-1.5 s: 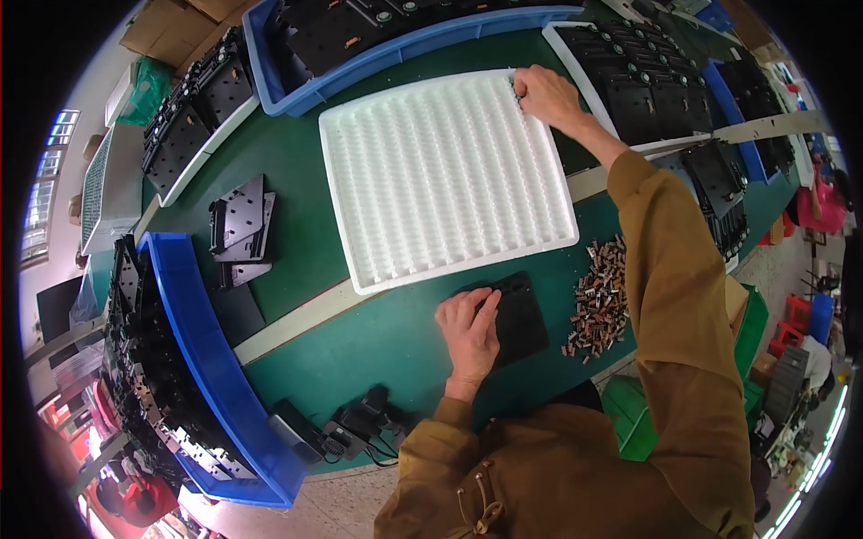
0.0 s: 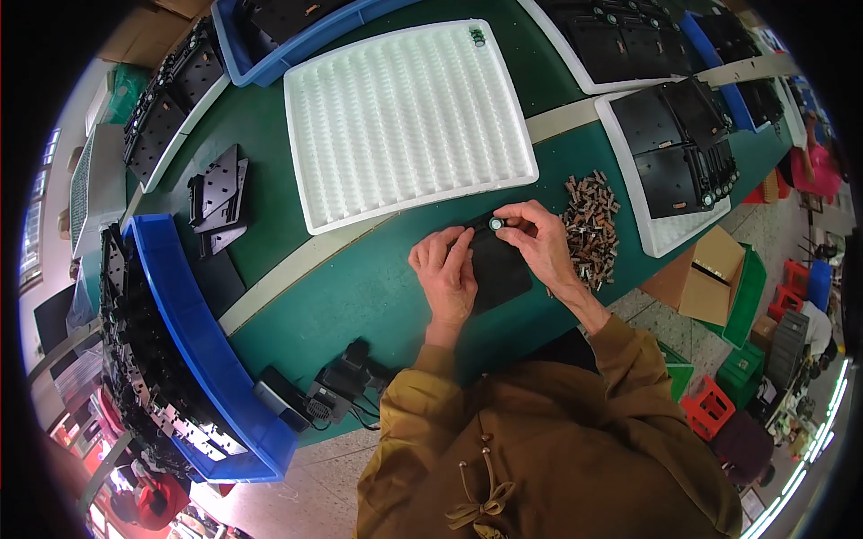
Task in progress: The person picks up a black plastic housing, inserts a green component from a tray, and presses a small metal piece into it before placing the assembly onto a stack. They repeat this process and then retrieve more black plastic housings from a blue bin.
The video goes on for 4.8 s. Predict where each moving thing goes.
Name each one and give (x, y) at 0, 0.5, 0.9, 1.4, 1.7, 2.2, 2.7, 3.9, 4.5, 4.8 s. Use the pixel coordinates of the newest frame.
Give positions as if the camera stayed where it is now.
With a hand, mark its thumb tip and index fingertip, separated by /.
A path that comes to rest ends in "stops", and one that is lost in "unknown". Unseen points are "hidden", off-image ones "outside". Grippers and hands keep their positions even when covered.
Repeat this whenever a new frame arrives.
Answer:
right hand: (501, 234)/(497, 215) (495, 233)/(497, 217) (495, 234)/(498, 216) (494, 231)/(492, 215) (493, 231)/(493, 215) (500, 232)/(497, 216) (580, 192)/(576, 181) (512, 275)/(508, 258) (525, 278)/(518, 262) (523, 268)/(518, 249)

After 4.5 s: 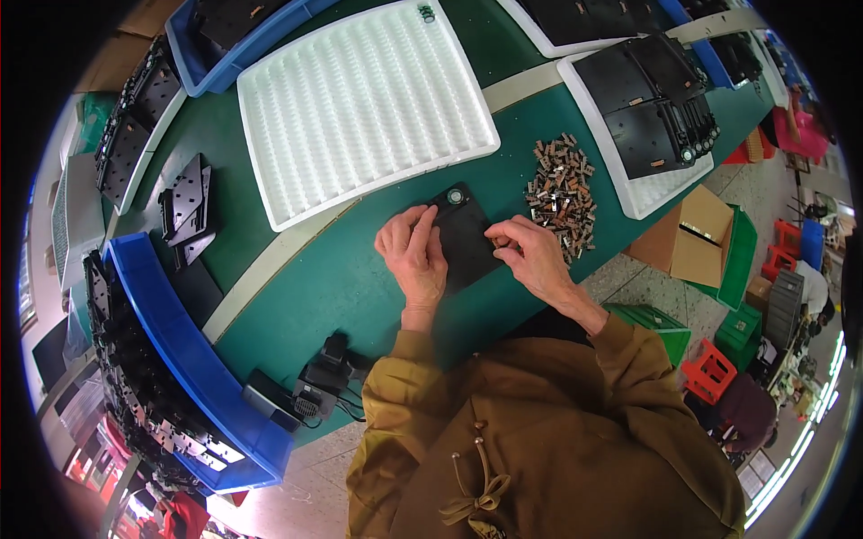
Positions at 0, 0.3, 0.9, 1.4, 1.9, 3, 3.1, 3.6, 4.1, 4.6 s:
small metal clip: (496, 243) (496, 232) (483, 228) (482, 226) (477, 226) (480, 223) (482, 222) (481, 224) (480, 228) (476, 236)
right hand: (500, 253)/(491, 236) (497, 242)/(490, 224) (486, 238)/(481, 218) (485, 239)/(484, 220) (482, 233)/(484, 228) (480, 231)/(488, 231) (481, 232)/(489, 229) (482, 235)/(494, 230) (498, 244)/(504, 233) (490, 256)/(491, 234)

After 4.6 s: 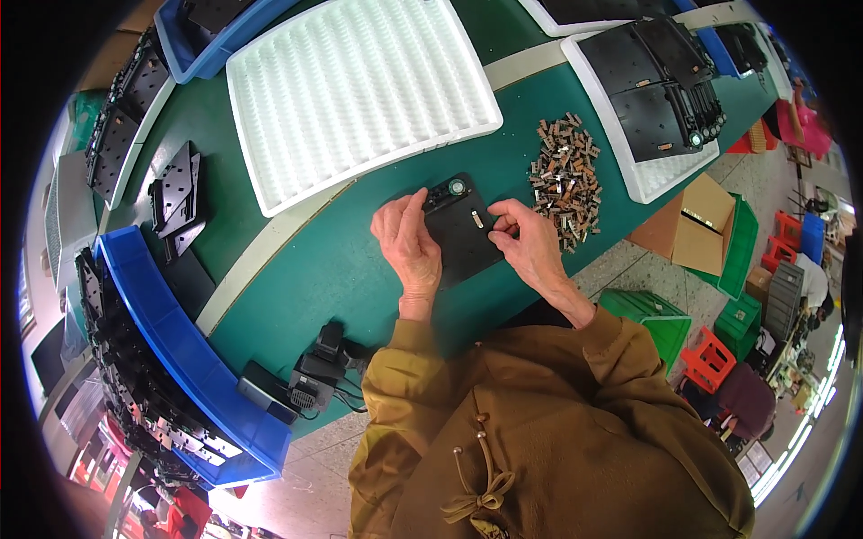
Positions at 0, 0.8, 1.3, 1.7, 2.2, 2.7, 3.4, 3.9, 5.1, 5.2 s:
black plastic housing: (461, 229) (444, 235) (509, 213) (684, 141) (699, 120) (691, 110) (696, 110) (712, 108) stops
black plastic housing: (177, 181) (177, 181) (177, 181) (177, 181) (177, 181) (177, 181) (177, 181) (177, 181) (168, 191) (152, 182)
round green component: (456, 187) (442, 192) (543, 159) (734, 142) (733, 135) (722, 122) (726, 124) hidden hidden hidden
small metal clip: (476, 218) (463, 224) (537, 208) (703, 165) hidden hidden hidden hidden hidden hidden
left hand: (419, 214)/(424, 192) (410, 227)/(411, 194) (414, 207)/(385, 171) (428, 217)/(416, 191) (429, 219)/(417, 197) (429, 221)/(416, 199) (432, 220)/(420, 199) (439, 219)/(429, 194) (477, 212)/(461, 180) (476, 214)/(462, 182)
right hand: (491, 239)/(492, 216) (487, 246)/(488, 219) (554, 241)/(550, 223) (701, 190)/(701, 177) (709, 150)/(711, 150) (700, 137)/(704, 139) (700, 135)/(705, 137) (686, 125)/(679, 115) (201, 179)/(194, 177) (186, 155)/(176, 154)

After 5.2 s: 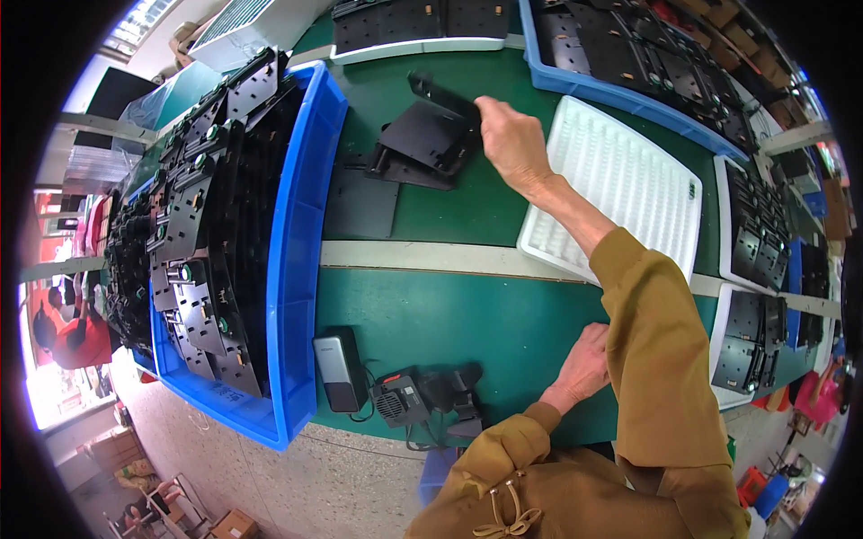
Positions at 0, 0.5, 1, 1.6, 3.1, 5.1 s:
black plastic housing: (448, 102) (653, 324) (597, 353) stops
round green component: (692, 195) (692, 195) (692, 195) (692, 195) (621, 337) (623, 331)
left hand: (617, 360)/(627, 334) (565, 319)/(565, 294) (574, 337)/(581, 306) (580, 335)/(594, 318) stops
right hand: (487, 122)/(482, 110) (665, 374)/(670, 356) (562, 399)/(571, 389) (687, 225)/(686, 215) (617, 343)/(615, 332) (612, 338)/(619, 324)

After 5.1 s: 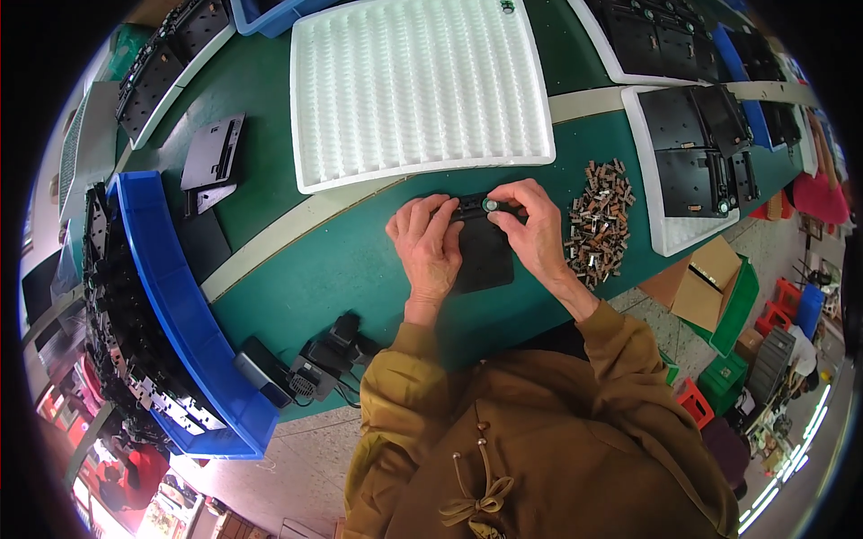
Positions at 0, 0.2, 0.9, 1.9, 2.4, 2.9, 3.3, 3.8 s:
right hand: (496, 215)/(491, 197) (491, 216)/(489, 195) (539, 209)/(537, 188) (585, 208)/(578, 190) (594, 194)/(595, 185) (533, 237)/(525, 231) (505, 237)/(496, 237) (509, 244)/(507, 238)

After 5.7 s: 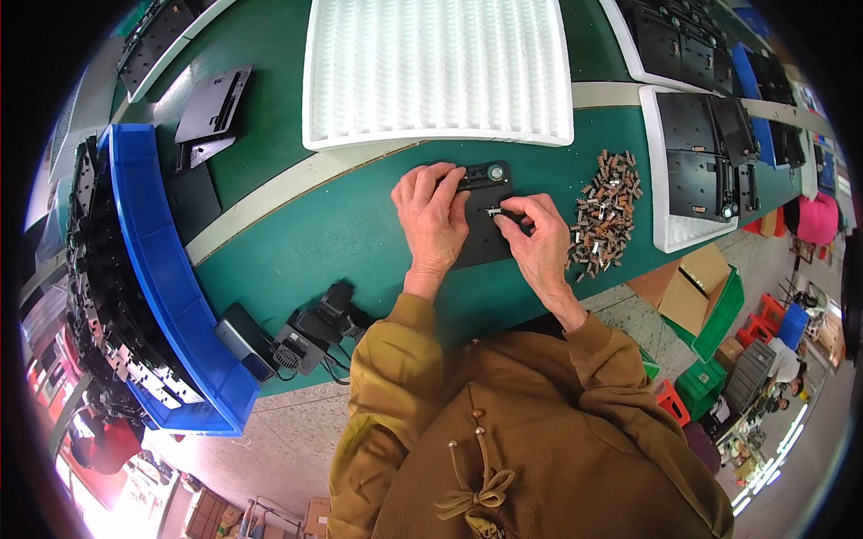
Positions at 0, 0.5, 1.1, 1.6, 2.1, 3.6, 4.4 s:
small metal clip: (495, 212) (494, 212) (517, 216) (511, 209) stops
right hand: (497, 222)/(507, 207) (496, 220)/(505, 207) (521, 223)/(513, 206) (512, 220)/(508, 204) stops

